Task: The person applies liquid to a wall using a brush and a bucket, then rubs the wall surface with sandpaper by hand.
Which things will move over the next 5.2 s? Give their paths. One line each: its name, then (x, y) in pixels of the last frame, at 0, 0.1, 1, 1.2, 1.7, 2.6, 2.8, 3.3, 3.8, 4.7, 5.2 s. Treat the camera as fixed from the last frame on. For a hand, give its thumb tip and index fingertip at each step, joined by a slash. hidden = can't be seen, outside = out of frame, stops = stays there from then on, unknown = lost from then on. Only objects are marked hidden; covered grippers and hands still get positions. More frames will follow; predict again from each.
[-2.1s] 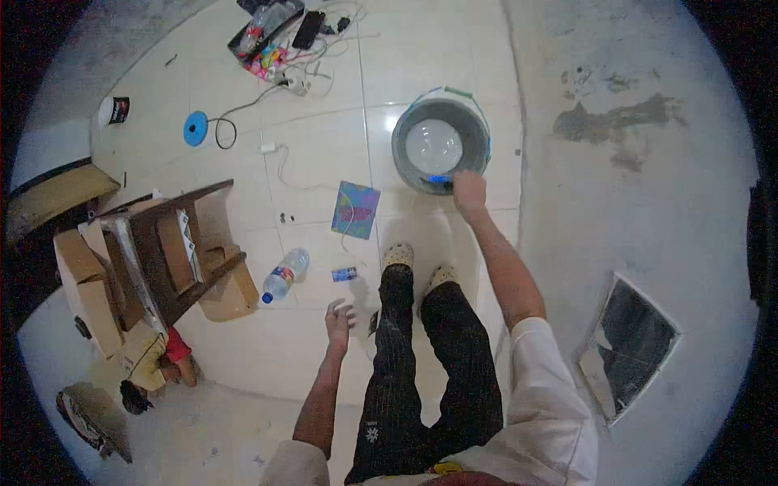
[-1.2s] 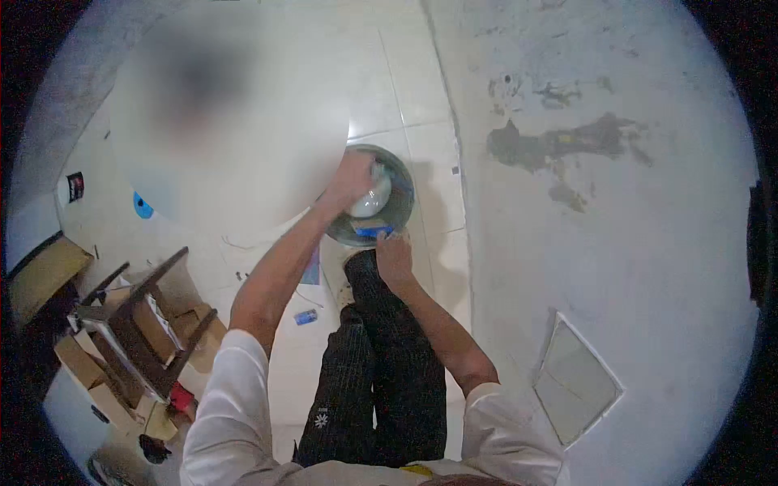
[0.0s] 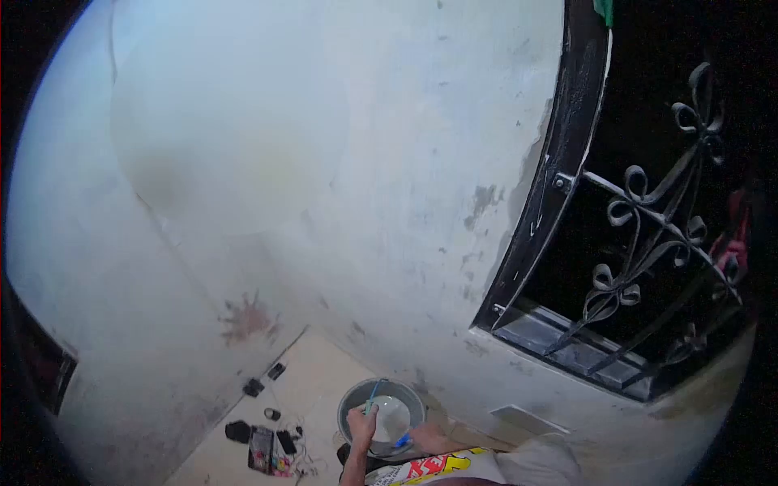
grey plastic bucket: (383, 417) (380, 411) (321, 374) hidden hidden (296, 379) (296, 381) (318, 369) (304, 373) (274, 378) (279, 377)
blue-handled paintbrush: (402, 441) (397, 437) (412, 190) outside hidden (404, 346) (417, 328) outside (378, 80) (363, 263) hidden
left hand: (375, 403)/(370, 408) (374, 395)/(370, 402) (321, 359)/(316, 358) unknown
right hand: (409, 436)/(412, 434) (408, 430)/(411, 430) (396, 265)/(441, 233) outside unknown

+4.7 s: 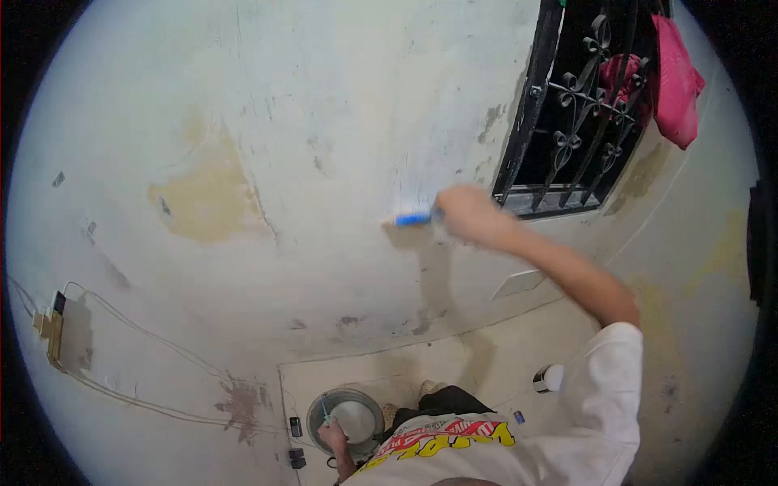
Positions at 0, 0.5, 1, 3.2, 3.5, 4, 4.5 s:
grey plastic bucket: (346, 420) (342, 417) (338, 414) (333, 445) (333, 449) (345, 458) (337, 453)
blue-handled paintbrush: (413, 219) hidden hidden (320, 239) (309, 272) outside (223, 45)

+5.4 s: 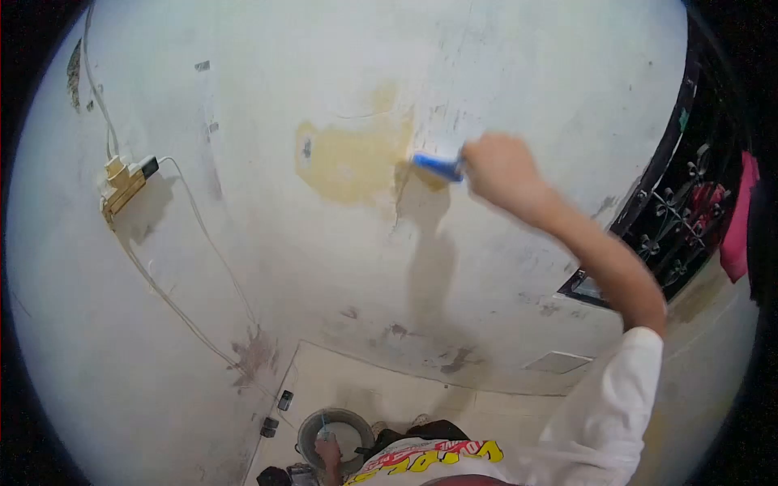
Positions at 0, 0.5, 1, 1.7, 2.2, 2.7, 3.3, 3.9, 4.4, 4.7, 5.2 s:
grey plastic bucket: (337, 441) (337, 437) (337, 432) (343, 442) (342, 449) (351, 425) (364, 431) (352, 436) (387, 400) (396, 391) (397, 394)
blue-handled paintbrush: (435, 168) hidden hidden (360, 269) (504, 251) (564, 294) (408, 259) (578, 383) (522, 401) (524, 383) (491, 365)

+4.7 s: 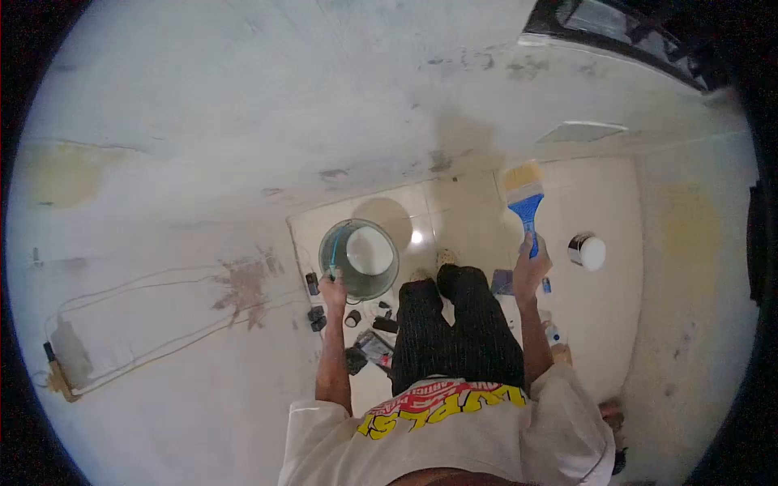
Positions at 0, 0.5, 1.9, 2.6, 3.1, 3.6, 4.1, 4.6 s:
grey plastic bucket: (360, 260) (381, 243) stops
blue-handled paintbrush: (525, 205) (461, 184) (476, 152) (456, 194) (484, 169) (476, 176) (472, 181) (536, 168)
left hand: (338, 266)/(338, 274) (366, 236)/(363, 243) (371, 227)/(373, 231) (353, 236)/(353, 237) (364, 235)/(361, 235) unknown
right hand: (530, 232)/(527, 234) (484, 212)/(482, 205) (483, 169)/(501, 153) (471, 208)/(469, 195) (523, 180)/(521, 172) unknown

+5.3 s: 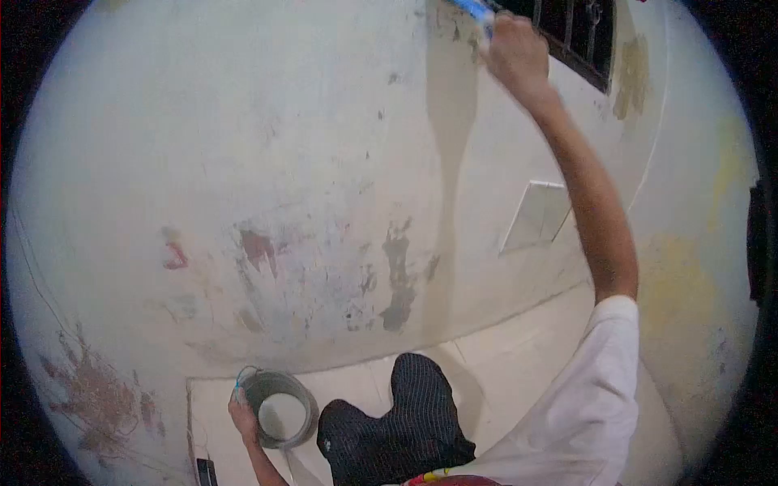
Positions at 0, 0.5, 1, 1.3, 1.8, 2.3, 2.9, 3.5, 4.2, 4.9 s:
blue-handled paintbrush: (473, 9) (392, 298) (376, 326) (410, 234) (448, 181) (368, 336) (361, 334) (513, 304) (335, 340) (452, 300)
left hand: (241, 385)/(245, 383) (238, 387)/(244, 388) (236, 387)/(242, 397) (241, 387)/(245, 390) (240, 385)/(245, 390) (248, 383)/(252, 386) (254, 381)/(261, 390) stops
right hand: (493, 37)/(499, 33) (408, 327)/(409, 314) (395, 330)/(396, 330) (443, 244)/(449, 236) (441, 214)/(454, 197) (376, 359)/(376, 340) (379, 350)/(382, 349) (506, 311)/(504, 317) (348, 362)/(349, 362) (463, 316)/(466, 314)

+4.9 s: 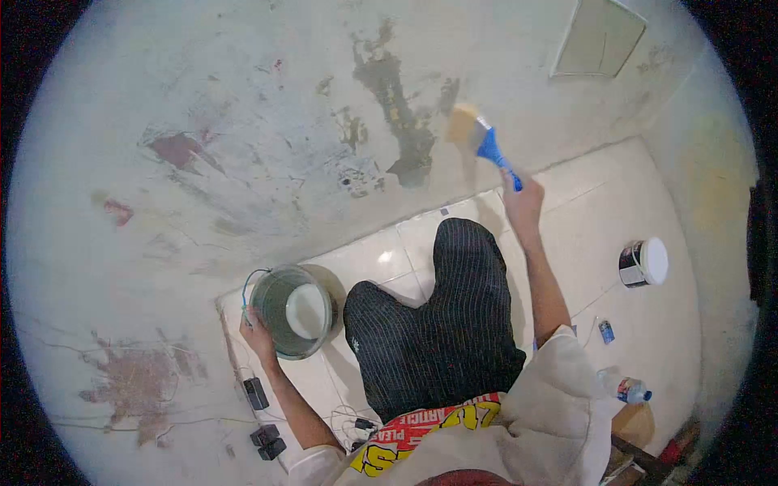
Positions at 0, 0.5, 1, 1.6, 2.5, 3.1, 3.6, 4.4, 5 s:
blue-handled paintbrush: (487, 145) (542, 122) (325, 191) (499, 113) (313, 138) (458, 93) (580, 78) (233, 162) (483, 55)
left hand: (248, 303)/(260, 309) (250, 304)/(262, 306) (258, 301)/(267, 299) (255, 302)/(268, 304) (259, 300)/(268, 297) (242, 310)/(254, 317) (238, 309)/(251, 323) (242, 310)/(253, 311) (266, 299)/(276, 304)
right hand: (505, 168)/(509, 165) (536, 140)/(538, 154) (349, 232)/(352, 220) (520, 140)/(526, 135) (334, 196)/(341, 164) (491, 121)/(498, 118) (584, 103)/(591, 114) (263, 216)/(263, 184) (520, 87)/(529, 88)

